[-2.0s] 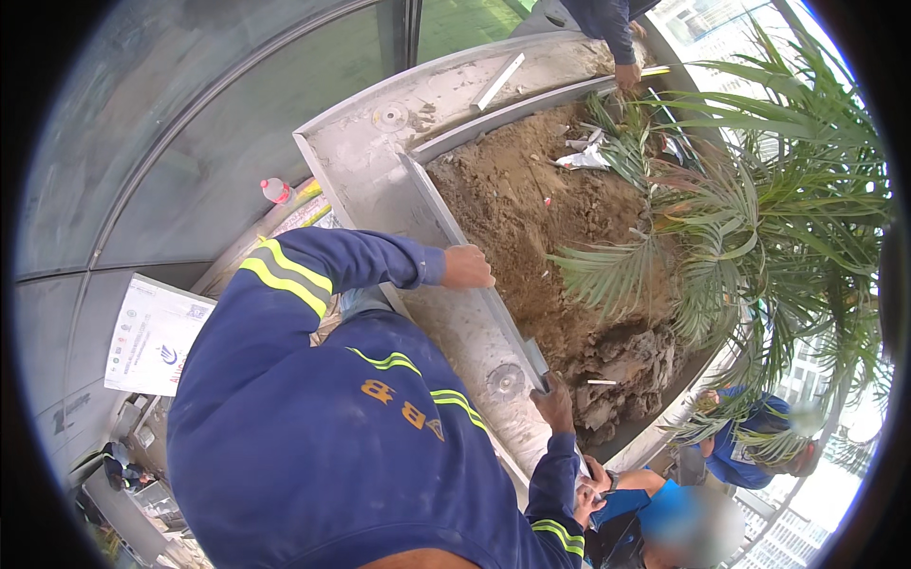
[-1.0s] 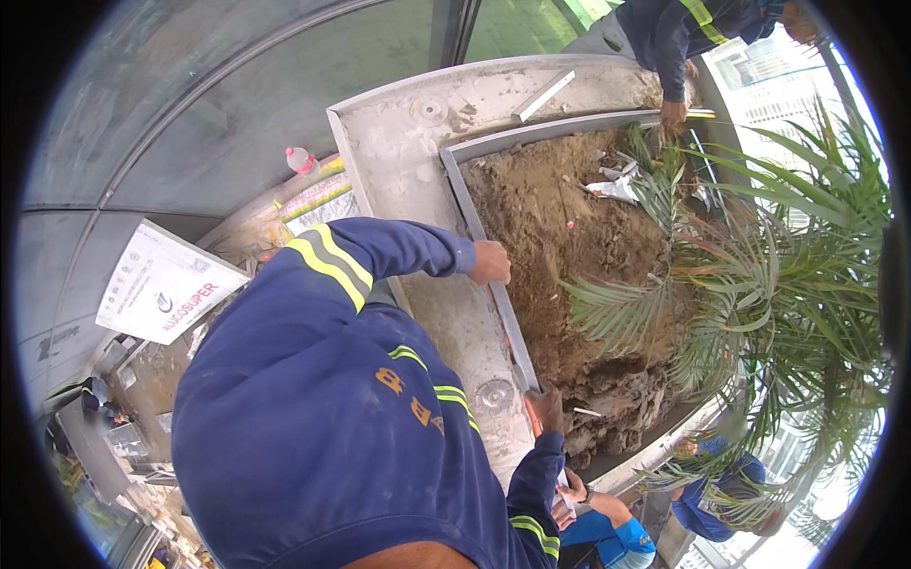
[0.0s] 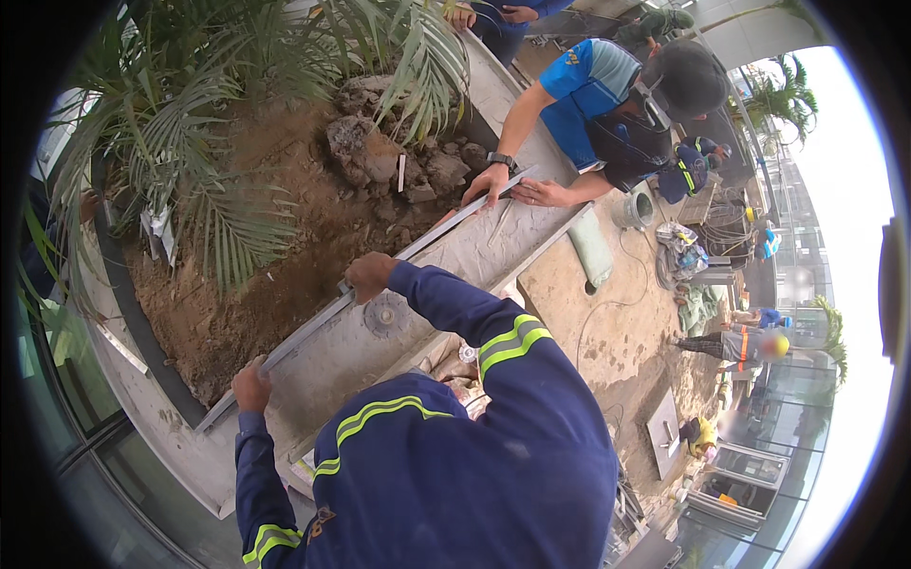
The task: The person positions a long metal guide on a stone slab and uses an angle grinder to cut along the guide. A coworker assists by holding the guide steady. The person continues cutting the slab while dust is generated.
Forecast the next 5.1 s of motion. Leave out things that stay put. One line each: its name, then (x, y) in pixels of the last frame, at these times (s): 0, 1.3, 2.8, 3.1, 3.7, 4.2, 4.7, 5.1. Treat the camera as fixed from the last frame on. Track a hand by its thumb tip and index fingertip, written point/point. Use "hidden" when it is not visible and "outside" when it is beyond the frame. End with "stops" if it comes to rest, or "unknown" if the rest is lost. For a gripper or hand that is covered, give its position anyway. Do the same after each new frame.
long dark gray stone slab: (356, 289) (355, 284) (380, 289) (382, 295) (370, 286) (366, 280) (357, 293) (358, 303)
left hand: (265, 373)/(262, 356) (264, 370)/(255, 351) (264, 393)/(261, 371) (263, 400)/(261, 377) (315, 338)/(313, 312) (310, 332)/(306, 307) (315, 335)/(311, 311) (332, 343)/(326, 317)
right hand: (364, 299)/(359, 286) (353, 298)/(347, 287) (439, 223)/(452, 226) (443, 229)/(452, 229) (435, 224)/(433, 222) (441, 186)/(445, 187) (442, 195)/(449, 202) (427, 222)/(432, 221)

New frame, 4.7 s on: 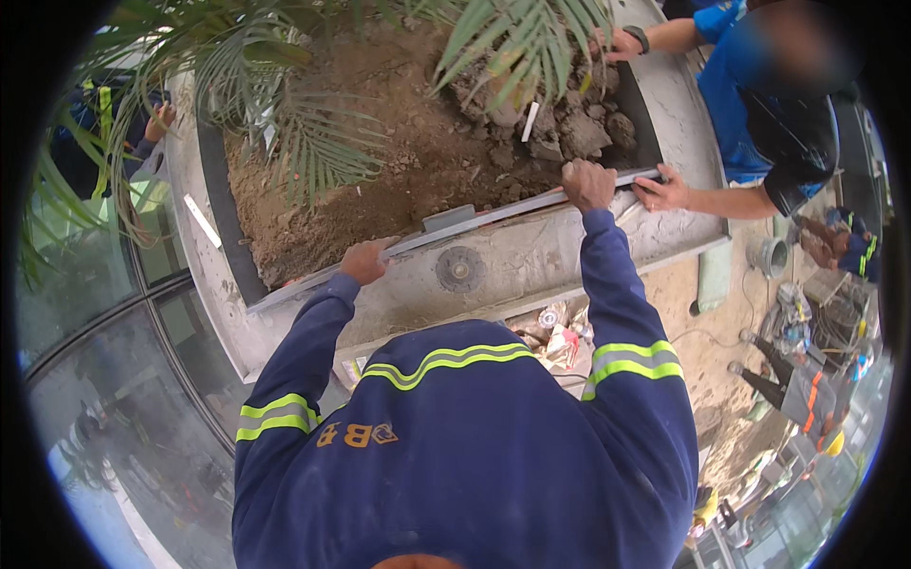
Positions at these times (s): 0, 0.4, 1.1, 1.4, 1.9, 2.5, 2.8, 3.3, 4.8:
long dark gray stone slab: (444, 233) (441, 244) (431, 252) (405, 255) (416, 256) (422, 254) (425, 244) (416, 231) (374, 243)
left hand: (390, 258)/(395, 233) (402, 272)/(406, 245) (407, 276)/(411, 247) (345, 294)/(343, 271) (343, 297)/(341, 274) (330, 298)/(340, 271) (342, 286)/(342, 266) (343, 268)/(345, 248) (309, 276)/(310, 267)
right hand: (570, 164)/(576, 172) (542, 187)/(549, 188) (537, 196)/(550, 202) (543, 196)/(557, 199) (550, 204)/(560, 205) (536, 205)/(547, 208) (534, 196)/(545, 199) (497, 204)/(496, 184) (442, 216)/(437, 205)

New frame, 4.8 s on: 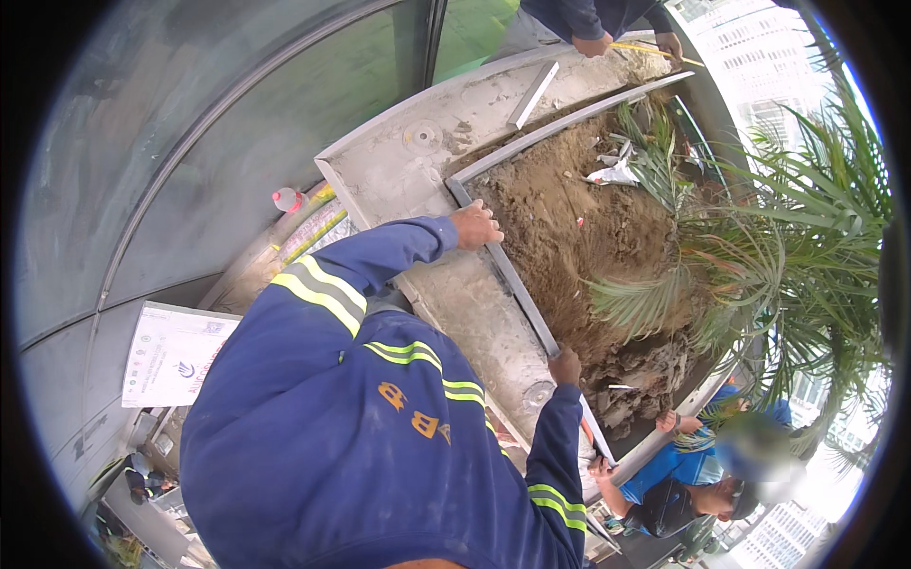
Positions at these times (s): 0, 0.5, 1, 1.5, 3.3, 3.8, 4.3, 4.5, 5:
long dark gray stone slab: (527, 306) (537, 326) (539, 346) (541, 355) (530, 353) (539, 346) stops
left hand: (481, 240)/(490, 238) (485, 250)/(500, 237) (506, 303)/(514, 286) (494, 298)/(505, 285) (480, 303)/(509, 298) (477, 282)/(500, 276) (466, 240)/(484, 242) (463, 222)/(477, 222) (462, 222)/(476, 217)
right hand: (555, 353)/(556, 341) (548, 361)/(554, 343) (559, 393)/(562, 378) (560, 393)/(561, 384) (577, 431)/(576, 427) (558, 404)/(570, 390) (558, 386)/(563, 373) (558, 378)/(563, 365) (550, 371)/(554, 363)

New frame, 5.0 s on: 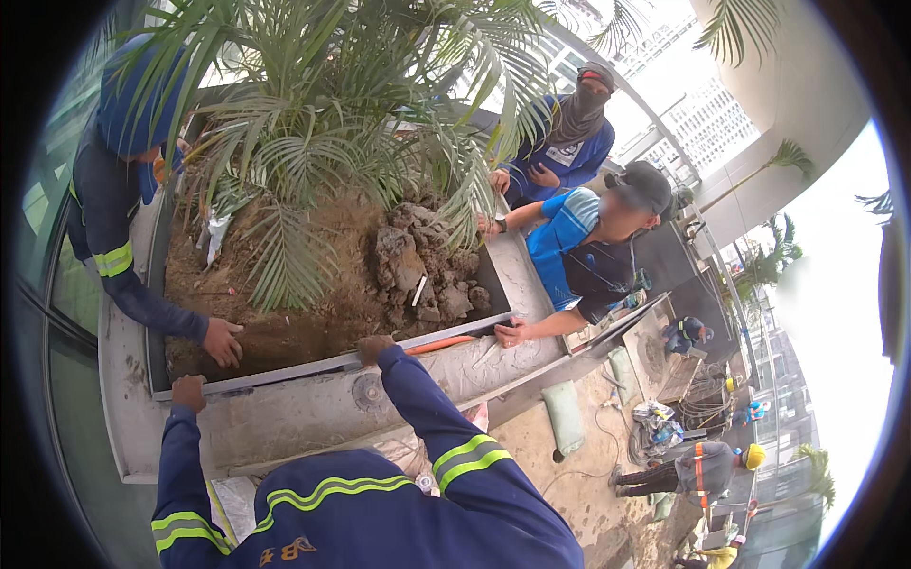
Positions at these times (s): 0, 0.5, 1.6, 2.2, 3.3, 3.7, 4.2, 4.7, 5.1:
long dark gray stone slab: (335, 364) (327, 364) (325, 408) (335, 411) (339, 413) (348, 407) (359, 399) (361, 396) (357, 389)
left hand: (201, 396)/(202, 383) (197, 395)/(201, 387) (209, 458)/(204, 432) (215, 463)/(210, 416) (212, 457)/(209, 392) (208, 456)/(206, 394) (230, 444)/(235, 382) (237, 438)/(241, 376) (237, 431)/(246, 372)
right hand: (369, 364)/(366, 356) (371, 357)/(373, 351) (394, 396)/(385, 384) (394, 406)/(385, 387) (383, 405)/(380, 391) (379, 409)/(377, 395) (410, 398)/(405, 383) (418, 395)/(410, 381) (458, 408)/(462, 392)

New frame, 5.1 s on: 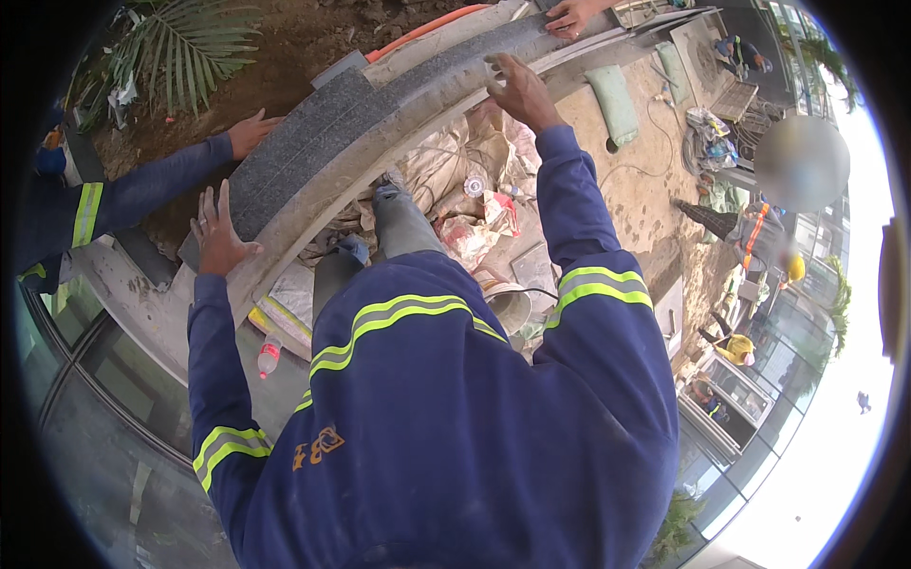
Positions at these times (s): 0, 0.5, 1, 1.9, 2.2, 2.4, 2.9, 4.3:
long dark gray stone slab: (356, 111) (344, 90) (283, 25) (356, 110) stops
orange and gray angle grinder: (471, 208) (471, 208) (473, 188) (465, 234) (385, 240) (252, 259) (190, 268) (202, 264)
left hand: (251, 245)/(222, 180) (244, 231)/(220, 166) (191, 191)/(174, 187) (253, 205)/(226, 193) (382, 260)/(362, 221) (298, 240)/(302, 219) (223, 217)/(226, 215) (231, 213)/(233, 210)
right hand: (492, 88)/(491, 68) (451, 362)/(456, 359) (427, 219)/(444, 220) (461, 244)/(474, 233) (412, 264)/(423, 223) (327, 284)/(331, 233) (270, 287)/(288, 258) (260, 288)/(277, 265)

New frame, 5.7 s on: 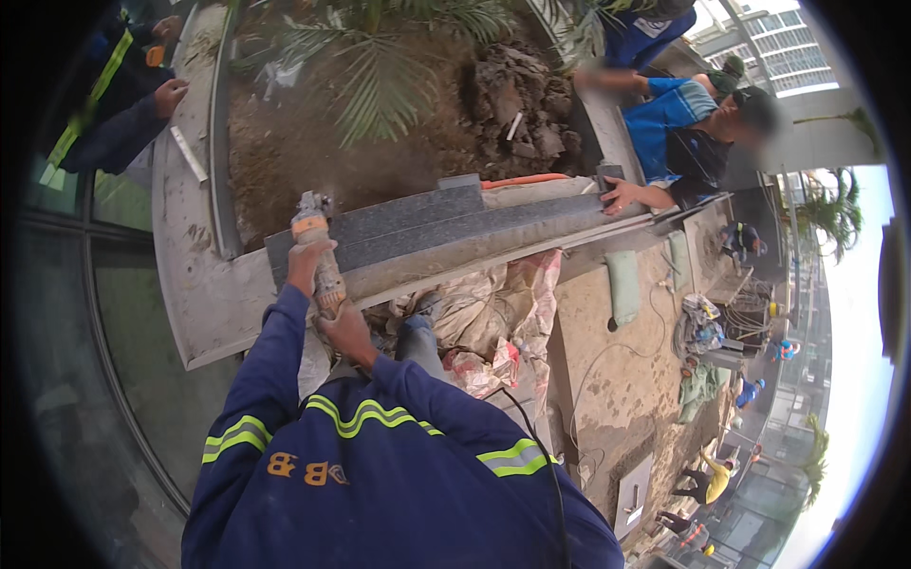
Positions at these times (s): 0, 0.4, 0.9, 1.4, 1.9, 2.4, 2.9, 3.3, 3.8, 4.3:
orange and gray angle grinder: (317, 252) (322, 253) (323, 253) (413, 225) (395, 239) (386, 243) (392, 247) stops
left hand: (330, 245)/(328, 246) (336, 244)/(332, 244) (337, 238)/(332, 237) (421, 211)/(416, 211) (418, 229)/(397, 226) (373, 230)/(371, 234) (379, 235)/(378, 239) (382, 238)/(381, 243) (383, 239)/(382, 244) (380, 243)/(374, 249)
right hand: (318, 319)/(338, 314) (322, 317)/(341, 312) (326, 320)/(344, 312) (444, 291)/(461, 272) (460, 245)/(455, 222) (442, 237)/(437, 223) (448, 245)/(445, 231) (451, 252)/(448, 237) stops

